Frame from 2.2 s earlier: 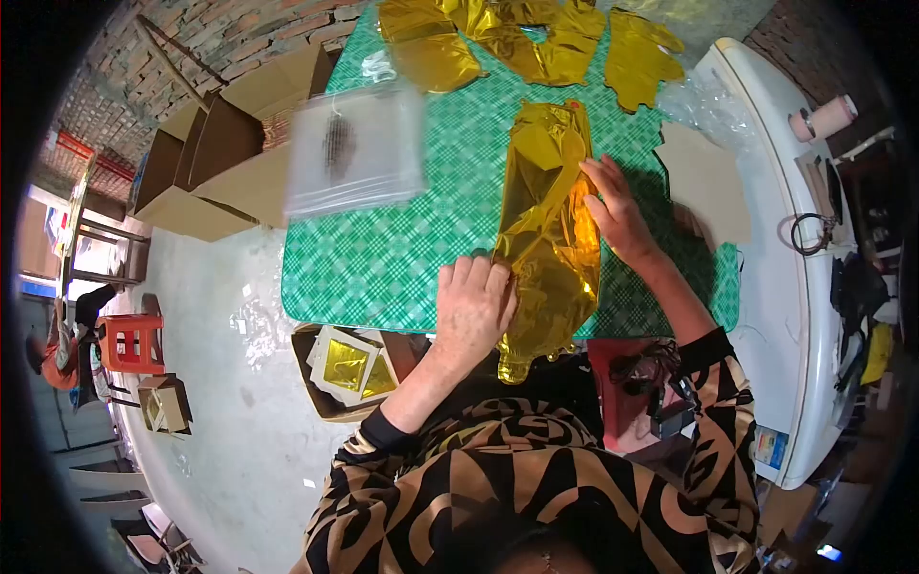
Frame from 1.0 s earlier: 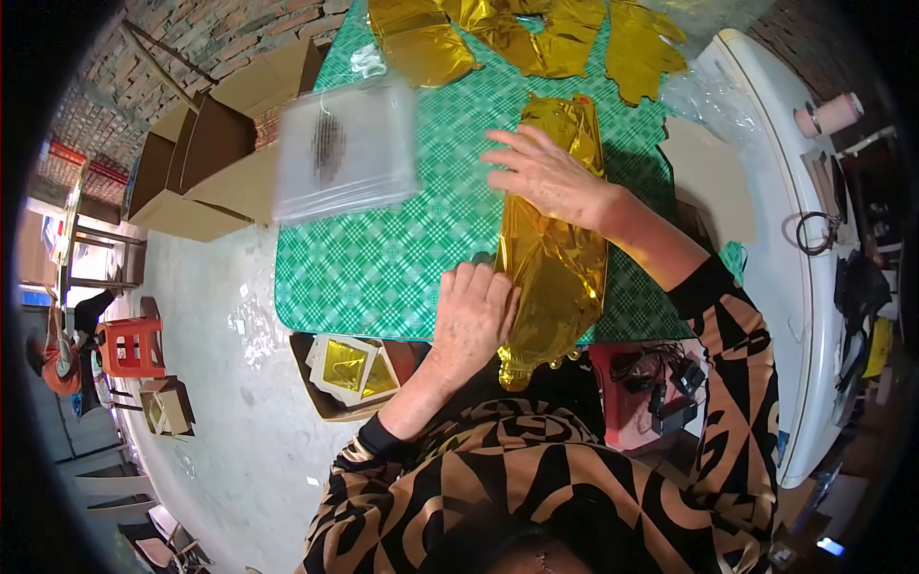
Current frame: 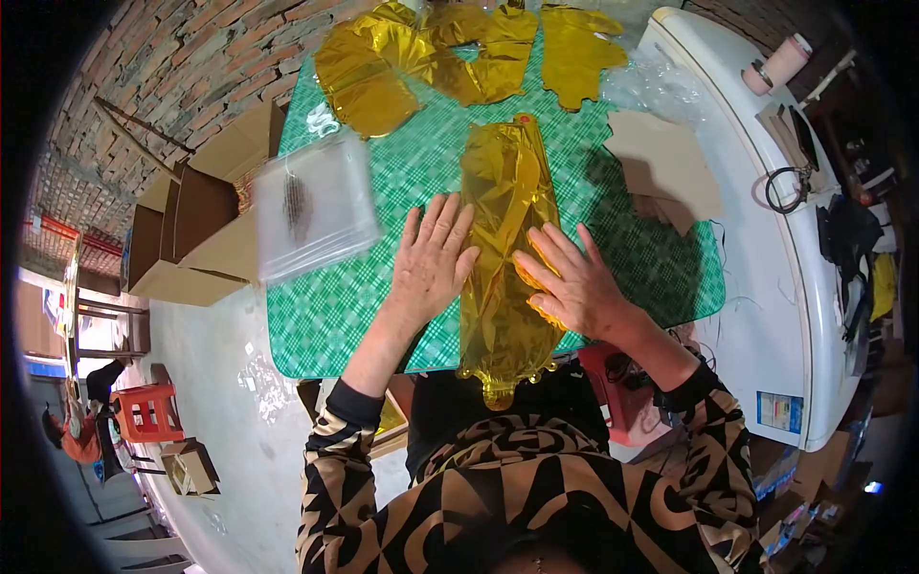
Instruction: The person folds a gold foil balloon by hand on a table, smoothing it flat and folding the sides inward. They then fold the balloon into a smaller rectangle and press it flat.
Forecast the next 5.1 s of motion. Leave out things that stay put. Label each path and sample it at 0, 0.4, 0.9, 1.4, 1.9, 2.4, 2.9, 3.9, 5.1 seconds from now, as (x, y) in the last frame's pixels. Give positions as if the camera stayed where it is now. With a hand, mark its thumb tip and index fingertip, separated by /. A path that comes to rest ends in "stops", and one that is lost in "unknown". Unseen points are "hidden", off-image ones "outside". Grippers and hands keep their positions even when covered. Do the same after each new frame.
left hand: (472, 249)/(467, 205) (489, 253)/(493, 211) (510, 258)/(507, 212) (510, 259)/(510, 213) (521, 258)/(516, 201) unknown
right hand: (535, 302)/(523, 256) (535, 301)/(520, 259) (534, 303)/(521, 259) (520, 248)/(512, 199) (522, 241)/(521, 198) (522, 241)/(518, 197) (540, 225)/(530, 186) (501, 156)/(492, 152) (462, 162)/(469, 161)

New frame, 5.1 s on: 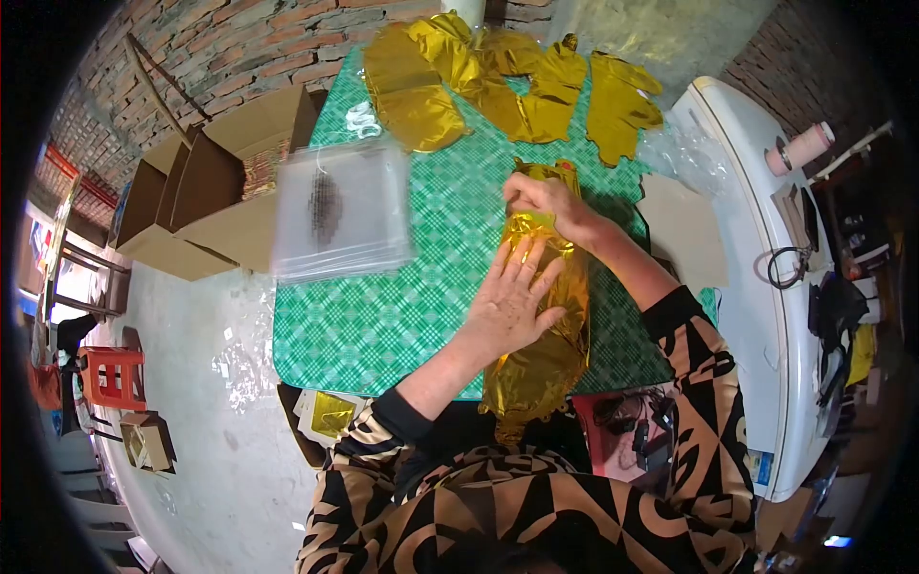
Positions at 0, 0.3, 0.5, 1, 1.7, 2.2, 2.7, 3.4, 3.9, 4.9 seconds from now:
left hand: (563, 309)/(556, 258) (562, 310)/(560, 259) (562, 309)/(563, 256) (561, 309)/(562, 256) (563, 309)/(554, 257) (563, 310)/(552, 258) (559, 301)/(553, 248) (544, 285)/(537, 232) (546, 286)/(537, 239) (553, 281)/(553, 239)
right hand: (511, 201)/(513, 199) (533, 221)/(540, 208) (542, 228)/(542, 209) (573, 228)/(553, 211) (569, 248)/(553, 229) (524, 249)/(516, 210) (530, 230)/(515, 196) (527, 230)/(516, 191) (565, 224)/(570, 179) (556, 331)/(566, 283)

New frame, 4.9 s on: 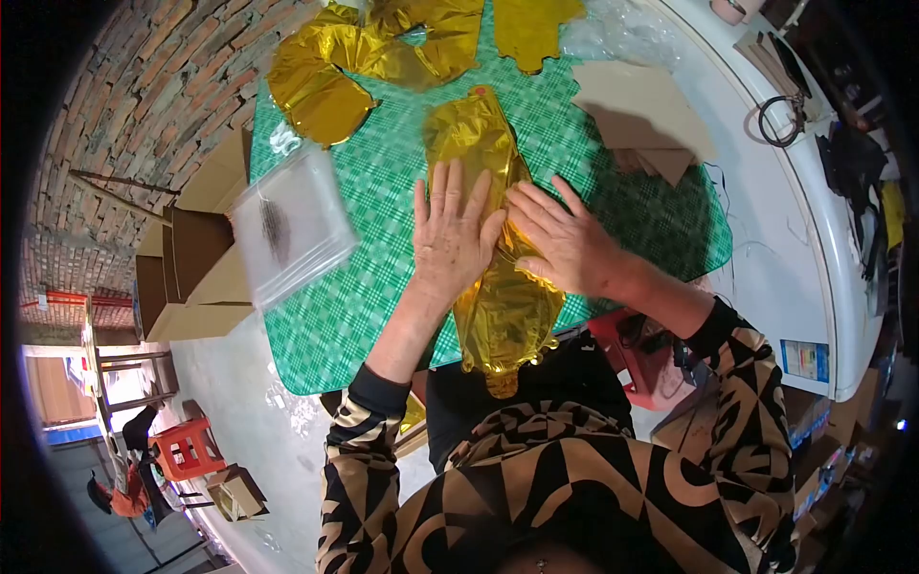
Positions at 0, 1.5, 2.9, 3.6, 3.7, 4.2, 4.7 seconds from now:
long gold foil balloon: (492, 235) (482, 226) (482, 224) (476, 222) (477, 226) (477, 232) (477, 234)
left hand: (499, 214)/(483, 170) (482, 196)/(471, 156) (487, 195)/(481, 164) (493, 197)/(474, 155) (499, 203)/(468, 157) (488, 198)/(475, 155) (476, 191)/(473, 156)
right hand: (522, 265)/(514, 211) (499, 268)/(494, 211) (497, 289)/(488, 233) (500, 310)/(486, 243) (500, 313)/(486, 246) (501, 303)/(490, 242) (493, 280)/(487, 231)

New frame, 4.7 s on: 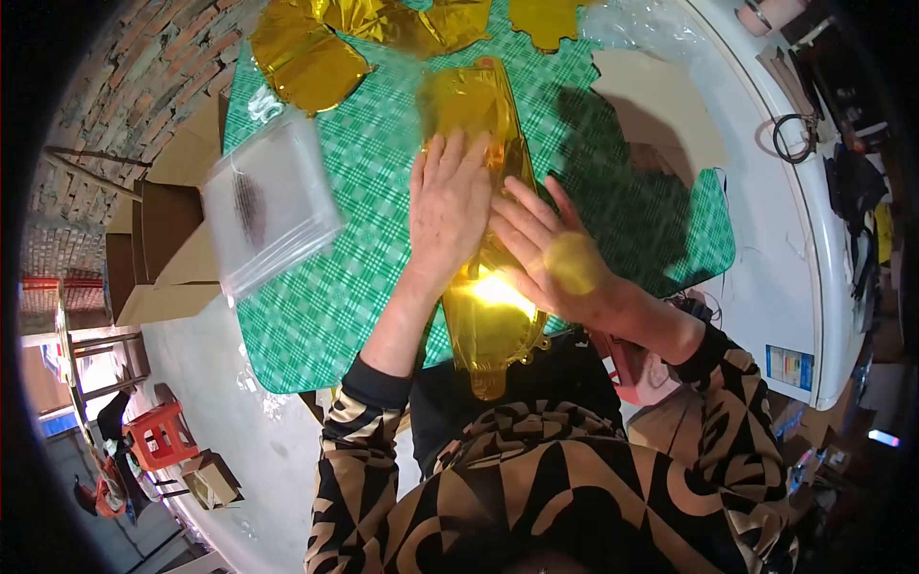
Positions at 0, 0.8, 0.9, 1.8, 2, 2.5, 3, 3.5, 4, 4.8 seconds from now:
left hand: (483, 175)/(482, 135) (498, 189)/(461, 129) (496, 187)/(462, 131) (494, 181)/(462, 132) (475, 174)/(466, 138) (480, 177)/(463, 144) (452, 159)/(447, 130) (451, 153)/(452, 124) (483, 173)/(482, 133) (484, 174)/(487, 143)
right hand: (498, 275)/(494, 220) (496, 264)/(495, 214) (494, 262)/(493, 213) (484, 263)/(479, 225) (473, 256)/(469, 220) (478, 259)/(475, 217) (471, 252)/(462, 205) (475, 253)/(481, 205) (473, 252)/(477, 212) (468, 263)/(468, 205)

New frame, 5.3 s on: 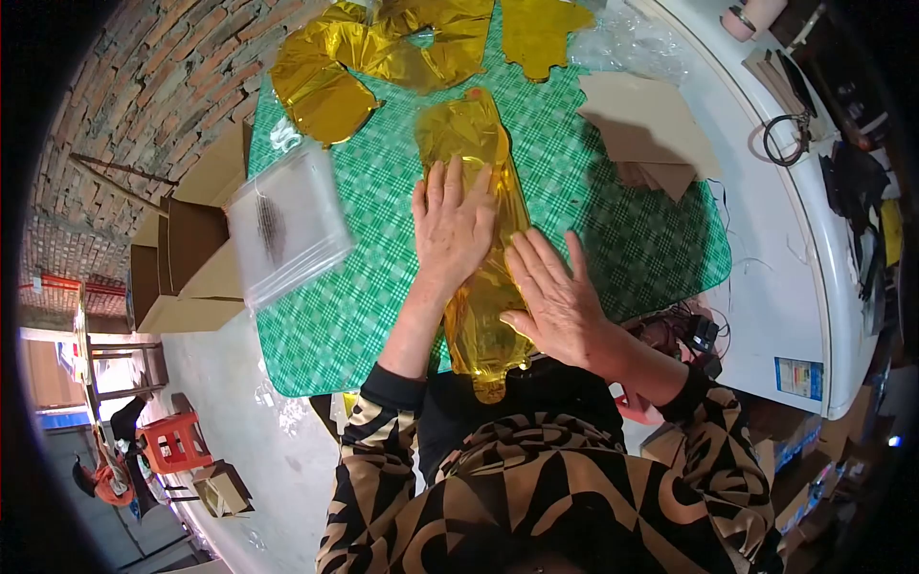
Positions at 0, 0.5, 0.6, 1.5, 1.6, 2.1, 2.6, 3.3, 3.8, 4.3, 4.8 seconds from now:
left hand: (487, 202)/(482, 167) (500, 202)/(486, 157) (501, 202)/(486, 160) (495, 201)/(479, 160) (491, 199)/(479, 159) (484, 195)/(489, 155) (494, 194)/(493, 156) (503, 199)/(500, 158) stops
right hand: (504, 320)/(513, 251) (503, 325)/(511, 256) (503, 326)/(511, 256) (515, 257)/(510, 201) (513, 258)/(510, 203) (514, 257)/(506, 205) (515, 257)/(507, 203) outside (521, 454)/(484, 433) (477, 365)/(445, 311) (484, 371)/(437, 348)

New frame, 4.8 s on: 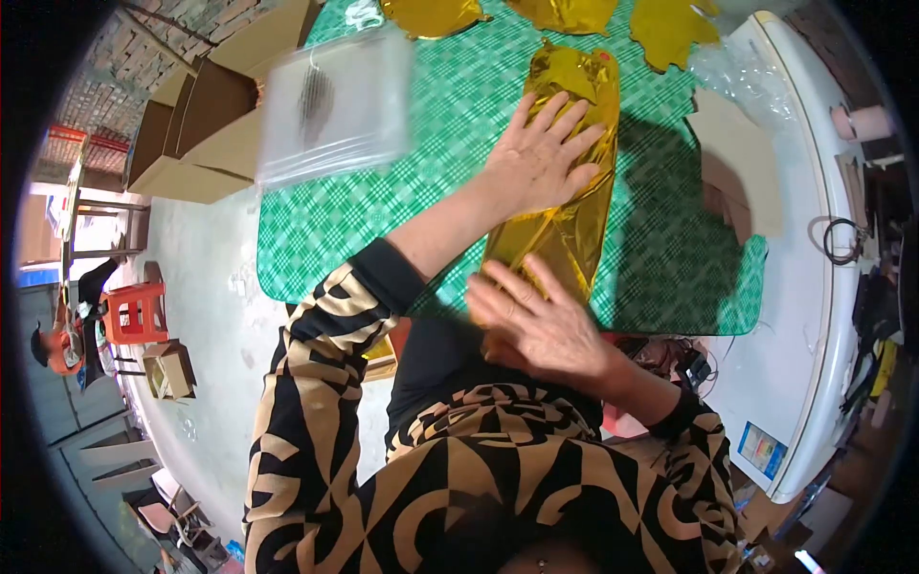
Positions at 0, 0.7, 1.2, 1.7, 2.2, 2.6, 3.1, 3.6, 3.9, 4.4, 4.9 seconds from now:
long gold foil balloon: (557, 194) (552, 194) (536, 215) (549, 238) (597, 256) (594, 248) (571, 239) (565, 232) (566, 234) (569, 173) (565, 150)
left hand: (593, 168)/(598, 122) (589, 179)/(601, 133) (565, 241)/(609, 219) (560, 281)/(625, 265) (582, 309)/(622, 267) (584, 267)/(621, 234) (554, 253)/(596, 220) (550, 254)/(594, 223) unknown
right hand: (503, 334)/(467, 295) (561, 110)/(529, 84) (585, 153)/(585, 137) (604, 202)/(612, 184) (658, 286)/(670, 279) (621, 296)/(618, 300) (632, 293)/(621, 270) (620, 310)/(604, 284) (604, 304)/(590, 287) (596, 234)/(598, 231) (595, 212)/(591, 214)

